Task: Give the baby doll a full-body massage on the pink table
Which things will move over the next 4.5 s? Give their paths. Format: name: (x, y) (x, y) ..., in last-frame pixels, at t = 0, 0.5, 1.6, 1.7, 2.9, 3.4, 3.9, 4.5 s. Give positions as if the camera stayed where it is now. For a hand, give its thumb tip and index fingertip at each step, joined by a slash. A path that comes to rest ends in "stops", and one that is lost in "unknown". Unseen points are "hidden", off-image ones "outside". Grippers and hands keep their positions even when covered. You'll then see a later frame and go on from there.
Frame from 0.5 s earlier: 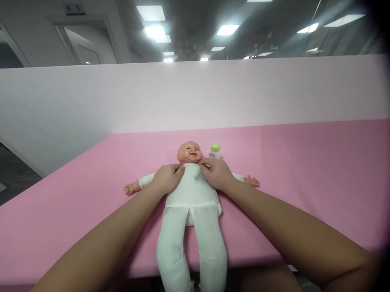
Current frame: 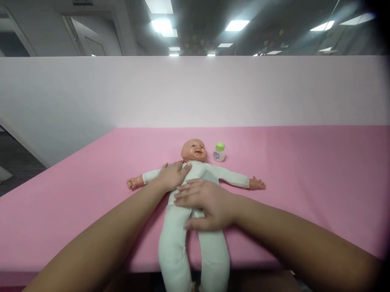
left hand: (191, 163)/(188, 167) (189, 161)/(192, 164) (188, 165)/(191, 168) (187, 165)/(189, 167) (196, 171)/(198, 164) (190, 167)/(189, 165) (188, 164)/(185, 158) (185, 166)/(178, 171)
right hand: (184, 230)/(172, 208) (204, 165)/(208, 172) (190, 207)/(180, 201) (193, 196)/(183, 190) (208, 165)/(207, 170) (192, 201)/(186, 198) (203, 170)/(201, 168) (207, 167)/(211, 174)

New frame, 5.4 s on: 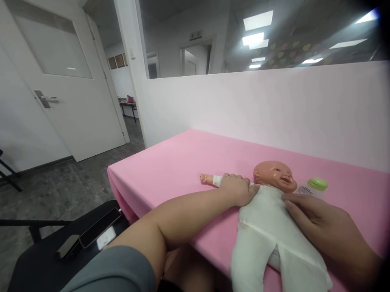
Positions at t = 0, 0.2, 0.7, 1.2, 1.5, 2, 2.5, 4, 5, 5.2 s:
baby doll in white outfit: (273, 227) (274, 225) (273, 223) (272, 220) (266, 219) (262, 215) (269, 218) stops
left hand: (261, 186)/(248, 188) (261, 186)/(247, 187) (262, 185)/(262, 182) (271, 205)/(281, 200) (236, 188)/(239, 179) (230, 173)/(223, 167) (224, 172)/(219, 158) (221, 160)/(222, 158) stops
right hand: (288, 206)/(281, 203) (269, 253)/(250, 225) (296, 218)/(286, 195) (301, 204)/(289, 198) (320, 225)/(301, 205) (312, 214)/(342, 223) (355, 216)/(355, 219) outside/(387, 239) outside outside

